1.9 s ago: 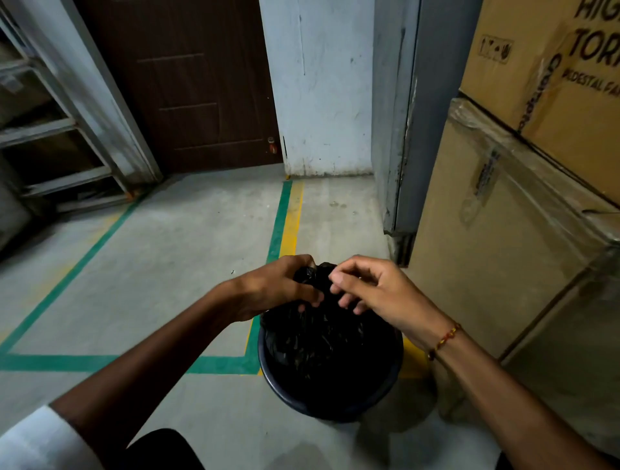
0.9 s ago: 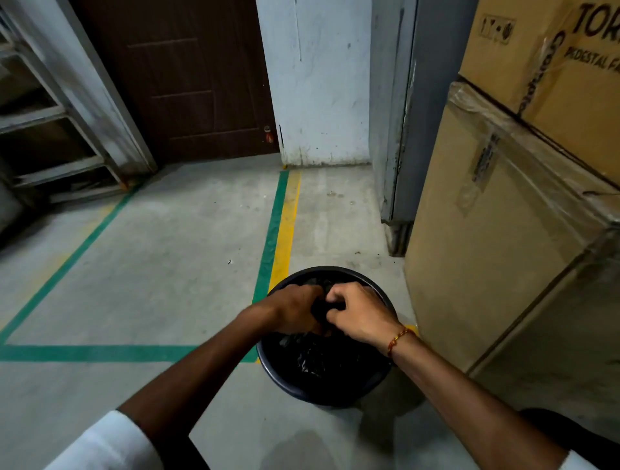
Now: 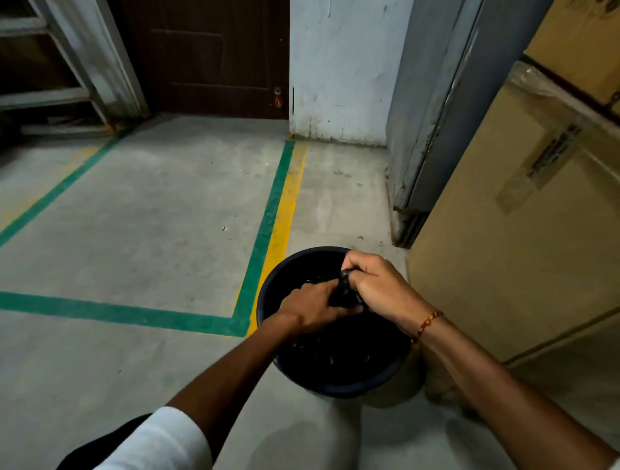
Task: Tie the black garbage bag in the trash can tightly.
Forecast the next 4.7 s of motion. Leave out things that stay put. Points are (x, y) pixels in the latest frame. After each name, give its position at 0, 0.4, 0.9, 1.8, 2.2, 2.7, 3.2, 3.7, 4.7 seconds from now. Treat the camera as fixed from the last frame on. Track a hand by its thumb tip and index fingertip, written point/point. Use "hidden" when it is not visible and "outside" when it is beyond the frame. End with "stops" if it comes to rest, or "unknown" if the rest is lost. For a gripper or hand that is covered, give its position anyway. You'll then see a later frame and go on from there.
filled black garbage bag: (334, 328) (336, 325) (326, 327) (325, 325) (325, 323) (333, 317) (329, 308) (327, 316) (340, 318)
left hand: (360, 307)/(348, 287) (339, 311)/(337, 304) (336, 296)/(345, 305) (346, 310)/(343, 318) (350, 302)/(354, 295) (337, 298)/(341, 294) (339, 318)/(343, 314) (350, 333)/(356, 322) (350, 346)/(356, 328)
right hand: (351, 277)/(345, 280) (385, 286)/(373, 282) (358, 309)/(365, 324) (325, 326)/(333, 356) (344, 316)/(326, 332) (332, 316)/(319, 312) (337, 330)/(326, 327) (337, 291)/(331, 284) (336, 287)/(333, 290)

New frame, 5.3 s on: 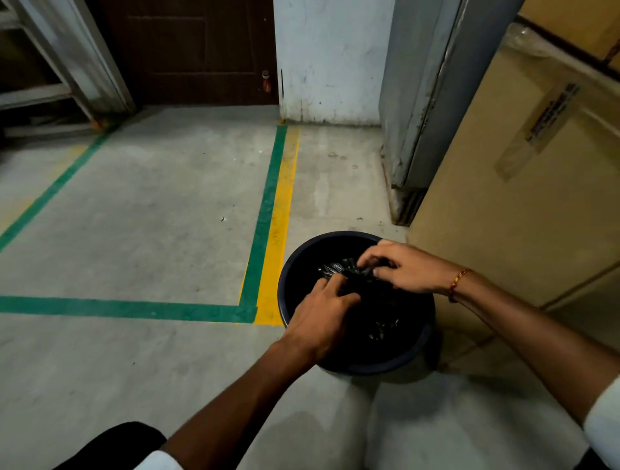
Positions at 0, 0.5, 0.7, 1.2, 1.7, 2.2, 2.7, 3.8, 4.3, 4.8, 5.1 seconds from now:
left hand: (353, 308)/(361, 294) (362, 317)/(374, 295) (351, 313)/(358, 298) (348, 303)/(364, 291) (357, 291)/(357, 293) (359, 288)/(355, 294) (363, 289)/(360, 286) (362, 286)/(366, 290) (366, 286)/(367, 283) (372, 296)/(365, 296) (353, 292)/(349, 290)
right hand: (372, 269)/(358, 267) (350, 281)/(341, 280) (359, 279)/(354, 278) (371, 291)/(367, 283) (364, 298)/(357, 280) (366, 296)/(361, 279) (376, 289)/(376, 272) (377, 292)/(378, 274) (381, 287)/(381, 276) (385, 286)/(383, 278) (379, 282)/(367, 276)

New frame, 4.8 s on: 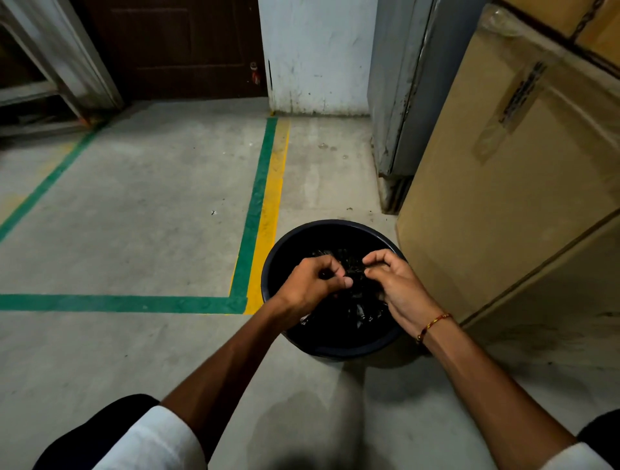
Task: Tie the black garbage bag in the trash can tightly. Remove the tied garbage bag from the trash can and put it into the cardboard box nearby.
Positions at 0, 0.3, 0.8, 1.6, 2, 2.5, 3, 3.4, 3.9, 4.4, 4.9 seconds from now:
filled black garbage bag: (346, 293) (345, 291) (344, 289) (348, 284) (342, 243) (341, 233) (337, 224) (347, 213) (333, 116) hidden hidden
left hand: (352, 281)/(344, 281) (334, 278)/(329, 276) (318, 293)/(301, 278) (314, 262)/(315, 265) (305, 211)/(301, 221) (280, 205)/(311, 222) (282, 200)/(315, 221) (277, 188)/(300, 217) outside/(268, 40) unknown
right hand: (365, 271)/(362, 263) (359, 267)/(347, 262) (373, 284)/(376, 265) (375, 260)/(375, 260) (389, 201)/(387, 201) (390, 183)/(393, 179) (398, 170)/(383, 175) (412, 175)/(373, 185) outside/(377, 57) unknown

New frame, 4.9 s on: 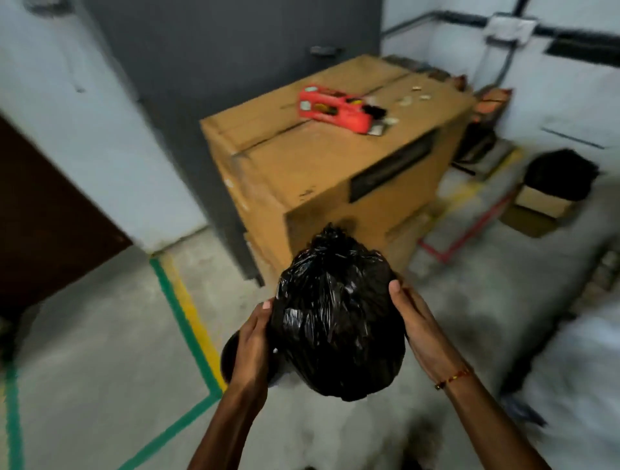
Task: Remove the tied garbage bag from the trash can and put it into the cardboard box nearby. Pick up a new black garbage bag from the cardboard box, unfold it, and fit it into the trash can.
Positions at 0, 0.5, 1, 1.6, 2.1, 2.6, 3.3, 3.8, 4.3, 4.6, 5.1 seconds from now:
filled black garbage bag: (339, 320) (594, 271) (598, 190) (617, 136) outside (576, 161) (560, 165) (560, 165) hidden hidden hidden
left hand: (271, 304)/(291, 303) (570, 232)/(550, 229) (576, 150)/(573, 161) (605, 109)/(600, 120) (601, 113)/(598, 116) (569, 156)/(558, 156) (583, 97)/(585, 95) (563, 35)/(561, 37) (543, 44)/(533, 45) (506, 85)/(493, 88) (385, 102)/(373, 97)
right hand: (389, 281)/(375, 269) outside outside outside outside (597, 163)/(601, 161) (600, 109)/(597, 111) (563, 41)/(557, 43) (527, 35)/(525, 38) (491, 54)/(487, 62) (389, 102)/(372, 95)

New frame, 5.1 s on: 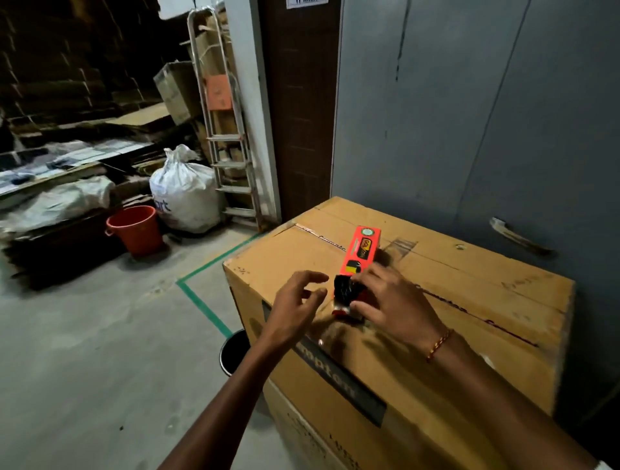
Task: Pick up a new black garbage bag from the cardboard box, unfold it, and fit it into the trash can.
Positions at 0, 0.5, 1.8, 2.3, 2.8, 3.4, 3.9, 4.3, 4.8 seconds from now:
empty black garbage bag: (347, 289) (339, 271) (362, 281) (389, 275) (424, 268) (306, 259) (234, 243) (156, 238) (90, 245)
left hand: (326, 288)/(330, 275) (327, 278)/(352, 250) (346, 259)/(362, 246) (349, 269)/(372, 245) (342, 260)/(361, 237) (278, 195)/(297, 199) (200, 203)/(231, 221) (129, 223)/(143, 223) (102, 243)/(104, 245)
right hand: (353, 303)/(351, 279) (349, 287)/(346, 271) (356, 278)/(352, 276) unknown

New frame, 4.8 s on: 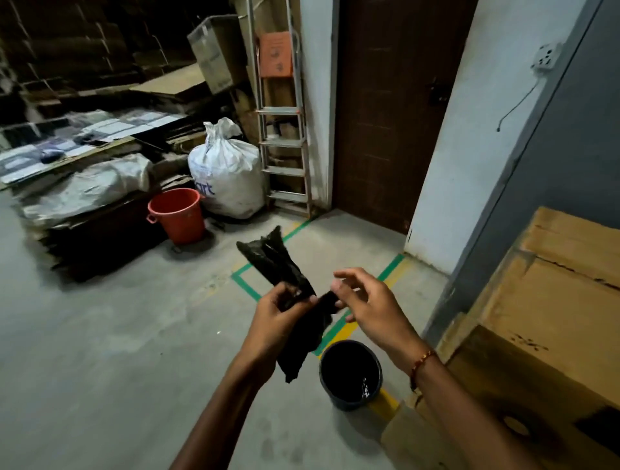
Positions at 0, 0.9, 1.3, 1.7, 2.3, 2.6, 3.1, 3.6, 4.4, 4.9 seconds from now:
empty black garbage bag: (295, 300) (334, 248) (354, 262) (332, 282) (370, 334) (350, 359) (357, 351) (345, 363) (346, 371) (346, 377)
left hand: (315, 298)/(309, 297) (309, 264)/(306, 266) (320, 260)/(321, 253) (323, 266)/(315, 268) (353, 350)/(358, 328) (334, 375)/(342, 359) (323, 361)/(329, 338) (317, 371)/(326, 347) (311, 378)/(319, 353) (314, 376)/(318, 361)
right hand: (333, 282)/(333, 272) (368, 285)/(361, 277) (388, 308)/(389, 290) (361, 318)/(355, 311) (396, 356)/(408, 340) (372, 381)/(376, 363) (375, 387)/(389, 368) (374, 390)/(387, 373) (366, 409)/(384, 390) (365, 416)/(386, 402)

